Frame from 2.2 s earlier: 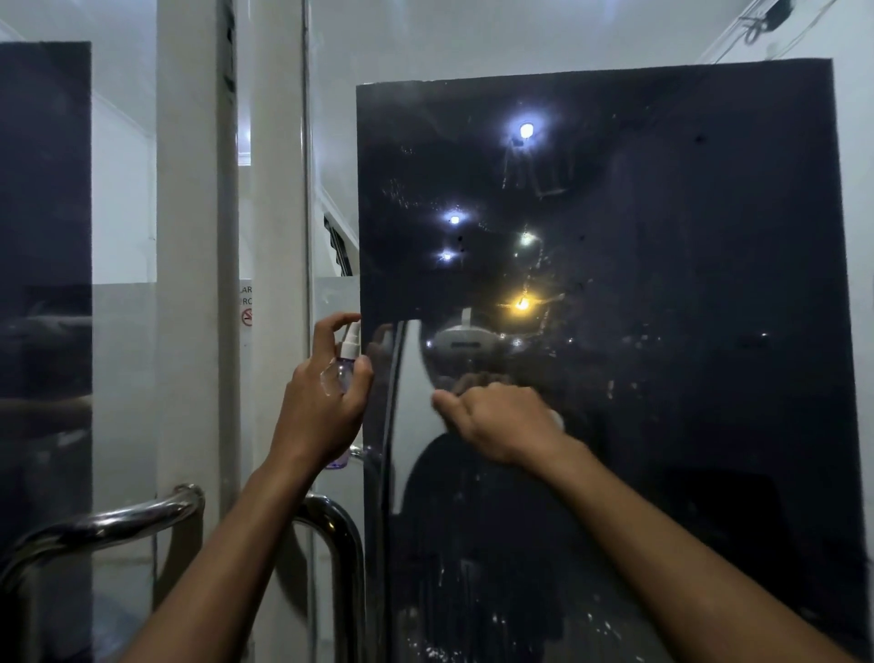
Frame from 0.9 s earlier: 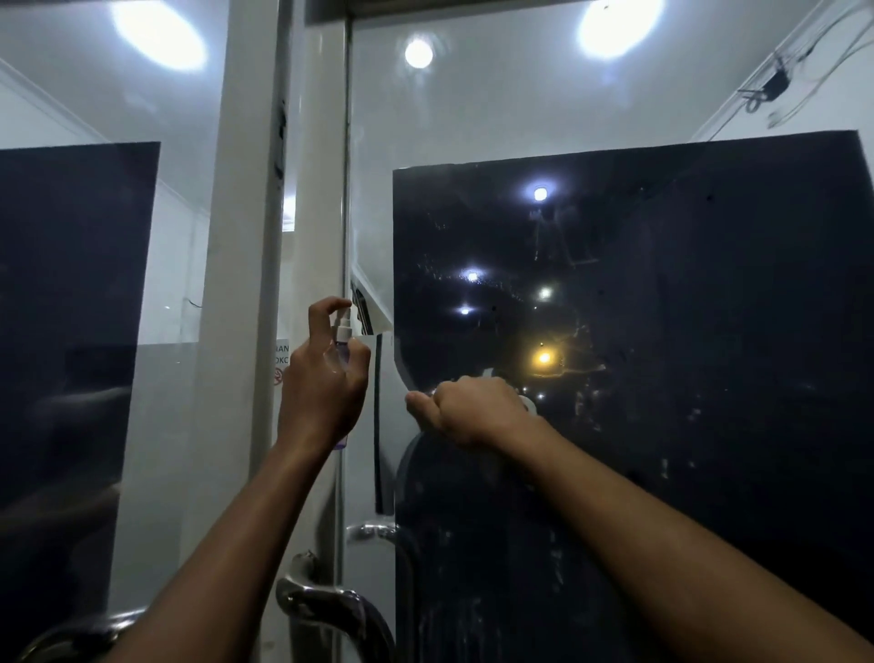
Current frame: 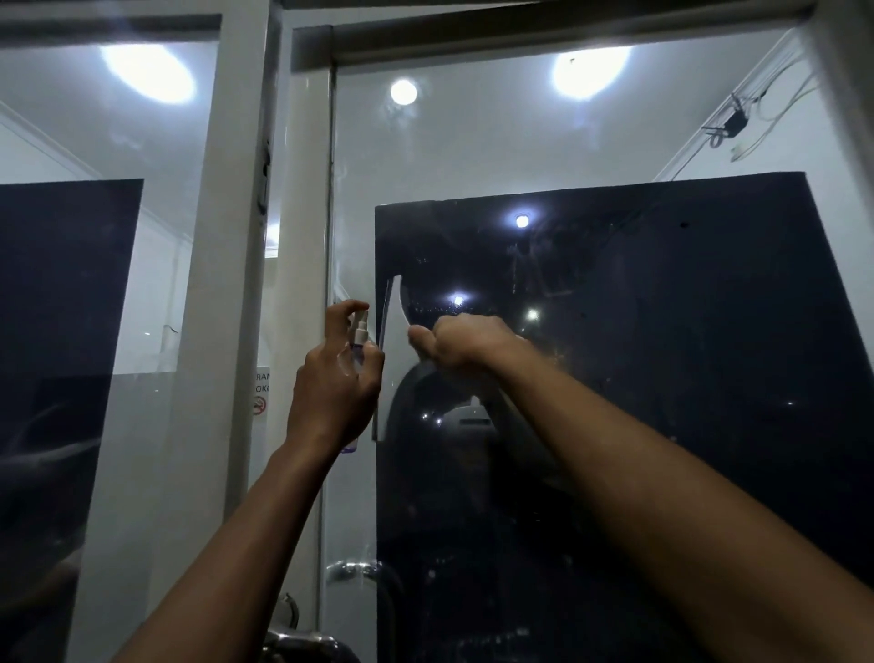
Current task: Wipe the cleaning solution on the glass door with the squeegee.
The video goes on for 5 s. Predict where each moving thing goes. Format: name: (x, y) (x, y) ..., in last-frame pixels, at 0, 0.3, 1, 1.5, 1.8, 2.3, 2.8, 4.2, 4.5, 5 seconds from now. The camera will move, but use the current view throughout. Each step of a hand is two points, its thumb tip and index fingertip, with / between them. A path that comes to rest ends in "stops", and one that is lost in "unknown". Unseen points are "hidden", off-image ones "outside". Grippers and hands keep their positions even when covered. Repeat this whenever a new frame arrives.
white squeegee: (399, 350) (519, 354) (430, 372) (593, 400) (459, 362) (502, 376) (608, 392) (653, 388) (659, 386) (564, 356)
small clear spray bottle: (355, 372) (362, 368) (371, 386) (399, 396) (391, 386) (371, 390) (404, 382) (472, 294) (492, 265) (486, 262)
glass door with dark panel and chrome handle: (621, 526) (624, 530) (632, 527) (630, 536) (641, 531) (630, 520) (634, 540) (635, 516) (670, 504) (657, 481)
left hand: (370, 339)/(360, 305) (376, 335)/(368, 299) (391, 354)/(381, 318) (421, 364)/(410, 325) (411, 353)/(399, 317) (390, 358)/(378, 322) (425, 350)/(412, 312) (486, 264)/(473, 237) (507, 237)/(494, 205) (497, 235)/(490, 209)
right hand: (408, 331)/(438, 353) (535, 333)/(566, 365) (442, 349)/(468, 373) (606, 374)/(638, 413) (469, 339)/(501, 368) (518, 355)/(555, 390) (626, 366)/(659, 411) (685, 368)/(724, 419) (689, 366)/(744, 411) (579, 333)/(622, 378)

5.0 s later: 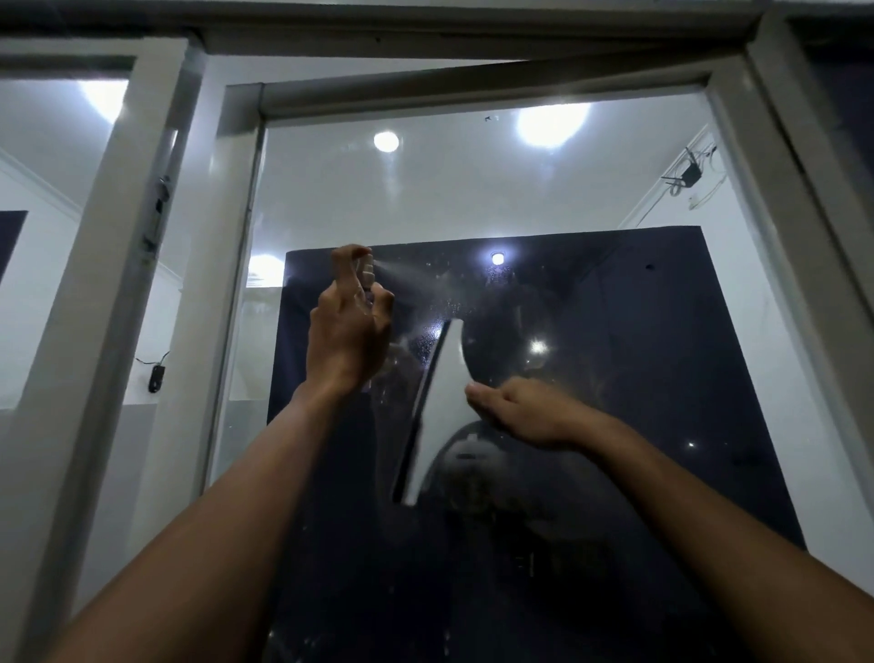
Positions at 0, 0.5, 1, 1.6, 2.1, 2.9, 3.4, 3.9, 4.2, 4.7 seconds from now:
white squeegee: (445, 407) (442, 363) (480, 366) (517, 411) (411, 384) (423, 328) (562, 433) (487, 319) (528, 443) (547, 405)
small clear spray bottle: (363, 308) (345, 331) (359, 336) (339, 353) (353, 360) (368, 334) (378, 348) (389, 341) (382, 375) (367, 397)
glass door with dark panel and chrome handle: (512, 554) (493, 539) (491, 542) (504, 559) (507, 564) (497, 546) (491, 547) (492, 548) (494, 553) (496, 575)
left hand: (374, 280)/(365, 254) (360, 307)/(350, 274) (376, 314)/(366, 280) (358, 328)/(349, 292) (371, 334)/(361, 298) (388, 311)/(377, 276) (398, 326)/(389, 287) (408, 320)/(398, 281) (405, 349)/(393, 312) (390, 371)/(381, 330)
right hand: (460, 383)/(506, 431) (457, 339)/(494, 370) (490, 339)/(530, 377) (529, 389)/(570, 432) (421, 360)/(453, 376) (439, 314)/(461, 337) (585, 420)/(609, 483) (497, 318)/(498, 352) (542, 455)/(534, 509) (561, 416)/(536, 452)

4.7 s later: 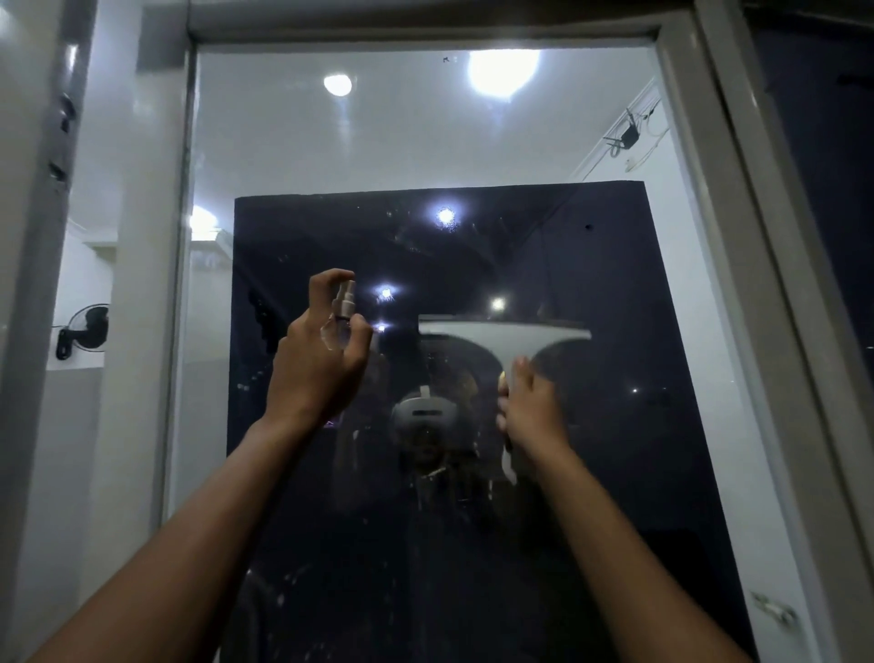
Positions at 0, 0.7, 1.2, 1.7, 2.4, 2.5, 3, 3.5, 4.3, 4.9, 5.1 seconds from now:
white squeegee: (509, 346) (523, 454) (501, 405) (516, 574) (541, 657) (519, 659) outside (501, 565) (530, 598) (485, 467) (509, 548)
small clear spray bottle: (337, 340) (338, 349) (340, 423) (323, 523) (343, 559) (355, 555) (382, 530) (399, 522) (398, 555) (411, 534) (407, 540)
glass door with dark panel and chrome handle: (464, 499) (469, 505) (473, 504) (480, 512) (478, 521) (478, 524) (478, 525) (476, 522) stops
left hand: (360, 314)/(348, 272) (362, 324)/(350, 281) (364, 397)/(354, 359) (347, 494)/(336, 453) (367, 522)/(359, 485) (377, 518)/(369, 481) (402, 496)/(396, 460) (419, 489)/(410, 450) (421, 526)/(411, 483) (434, 502)/(421, 463) (428, 509)/(418, 471)
right hand: (522, 355)/(500, 389) (533, 476)/(527, 529) (508, 416)/(499, 460) (521, 599)/outside outside outside outside (523, 561)/(550, 603) (556, 595)/(594, 628) (507, 484)/(504, 497) (526, 571)/(523, 639)

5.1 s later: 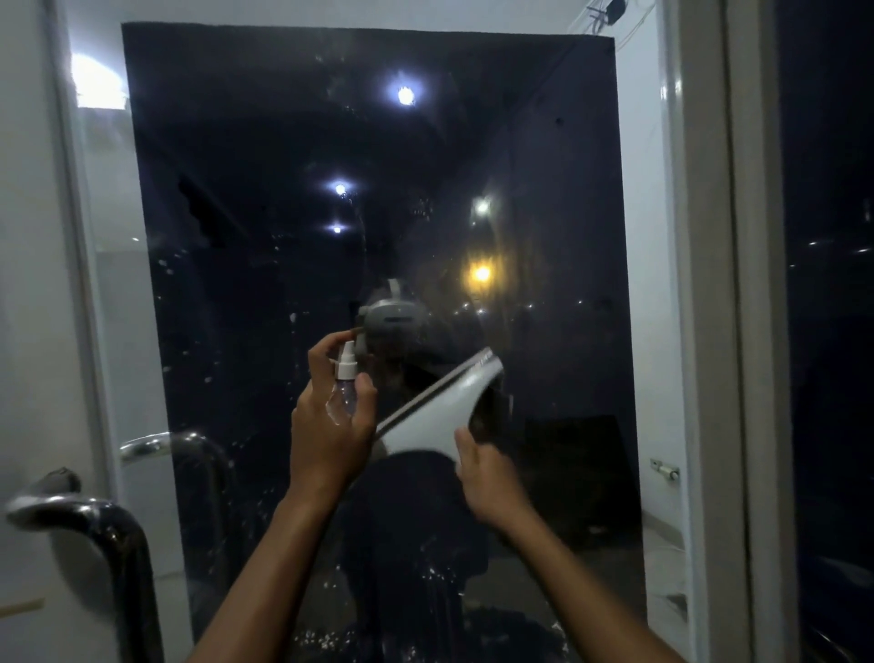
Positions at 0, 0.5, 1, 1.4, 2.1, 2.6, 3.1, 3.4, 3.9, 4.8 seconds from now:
white squeegee: (445, 414) (440, 380) (414, 468) (391, 323) (424, 412) (487, 569) (508, 560) (556, 565) (558, 607) outside
small clear spray bottle: (343, 402) (317, 402) (295, 408) (291, 413) (311, 444) (355, 505) (402, 553) (414, 576) (448, 602) (439, 656)
glass door with dark panel and chrome handle: (410, 394) (413, 394) (411, 397) (410, 401) (411, 391) (418, 406) (415, 411) (414, 414) (421, 411) (425, 421)
left hand: (364, 376)/(352, 339) (341, 372)/(326, 334) (320, 378)/(305, 340) (316, 383)/(299, 342) (337, 416)/(314, 373) (378, 478)/(363, 437) (422, 527)/(410, 488) (432, 553)/(422, 511) (463, 576)/(454, 536) (447, 624)/(434, 591)
right hand: (460, 432)/(454, 484) (453, 394)/(437, 440) (419, 493)/(404, 539) (406, 336)/(389, 377) (437, 432)/(420, 475) (500, 590)/(487, 645) (535, 567)/(550, 582) (579, 577)/(589, 599) (582, 622)/(592, 649) outside

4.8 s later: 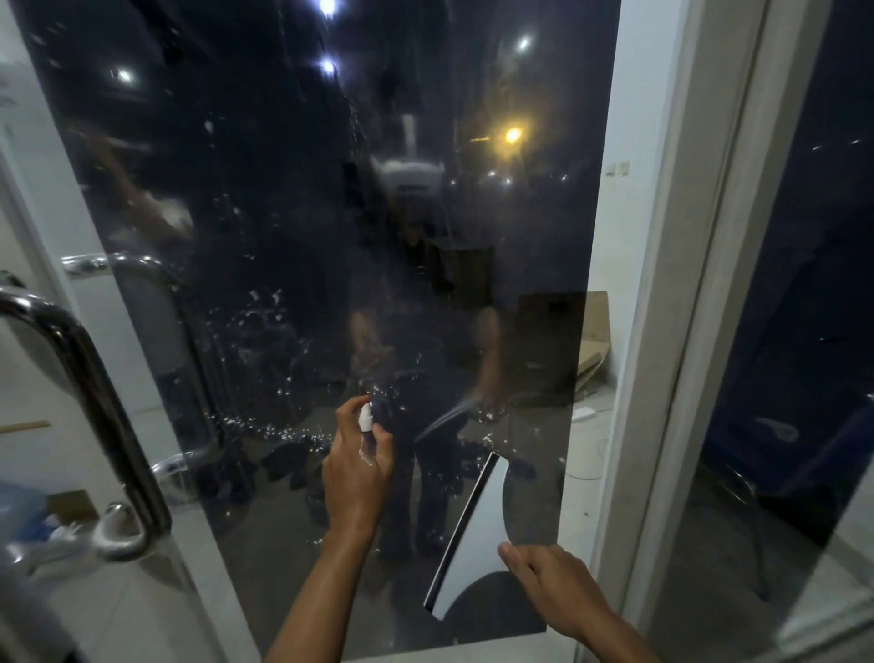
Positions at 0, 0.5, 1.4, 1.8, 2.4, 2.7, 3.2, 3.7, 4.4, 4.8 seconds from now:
white squeegee: (478, 540) (452, 529) (320, 538) (288, 530) (260, 505) (203, 394) (267, 341) (278, 348) (215, 347) (185, 365)
small clear spray bottle: (366, 448) (339, 436) (222, 415) (178, 381) (139, 368) (91, 340) (65, 335) (36, 305) outside outside
glass door with dark panel and chrome handle: (371, 260) (371, 260) (371, 260) (371, 260) (371, 260) (364, 252) (362, 249) (357, 244) (331, 246) (327, 247)
left hand: (377, 427)/(365, 401) (350, 412)/(334, 388) (233, 394)/(216, 370) (189, 357)/(168, 332) (159, 343)/(130, 308) (102, 309)/(80, 265) (80, 303)/(77, 263) (54, 276)/(54, 241) outside outside
right hand: (500, 543)/(520, 584) (474, 528)/(507, 571) (335, 533)/(377, 565) (296, 525)/(342, 555) (269, 499)/(312, 530) (217, 384)/(265, 411) (277, 339)/(317, 359) (289, 343)/(332, 375) (225, 347)/(286, 381) (202, 367)/(266, 401)

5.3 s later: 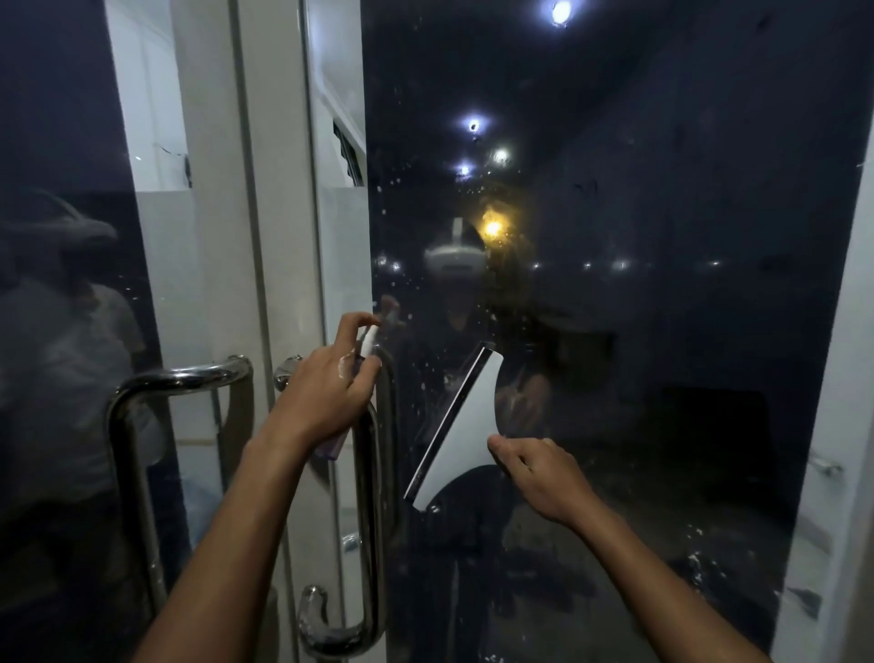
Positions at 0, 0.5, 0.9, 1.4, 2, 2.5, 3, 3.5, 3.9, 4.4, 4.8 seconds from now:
white squeegee: (467, 432) (462, 423) (465, 419) (490, 455) (491, 412) (504, 467) (510, 409) (432, 449) (484, 469) (508, 452) (444, 431)
small clear spray bottle: (351, 383) (338, 387) (339, 393) (342, 400) (354, 410) (377, 418) (376, 421) (369, 422) (371, 424) (377, 424) (380, 424)
left hand: (376, 353)/(378, 321) (363, 352)/(367, 329) (365, 359)/(367, 331) (369, 368)/(372, 333) (379, 380)/(383, 343) (398, 393)/(398, 355) (395, 391)/(396, 352) (393, 395)/(394, 355) (392, 397)/(391, 357) (396, 397)/(395, 359) (401, 401)/(399, 362)
right hand: (492, 438)/(518, 474) (484, 427)/(502, 470) (486, 428)/(513, 471) (502, 479)/(499, 516) (501, 425)/(488, 469) (514, 485)/(496, 530) (520, 431)/(499, 473) (444, 454)/(478, 487) (498, 474)/(535, 513) (525, 458)/(549, 488) (458, 435)/(490, 470)

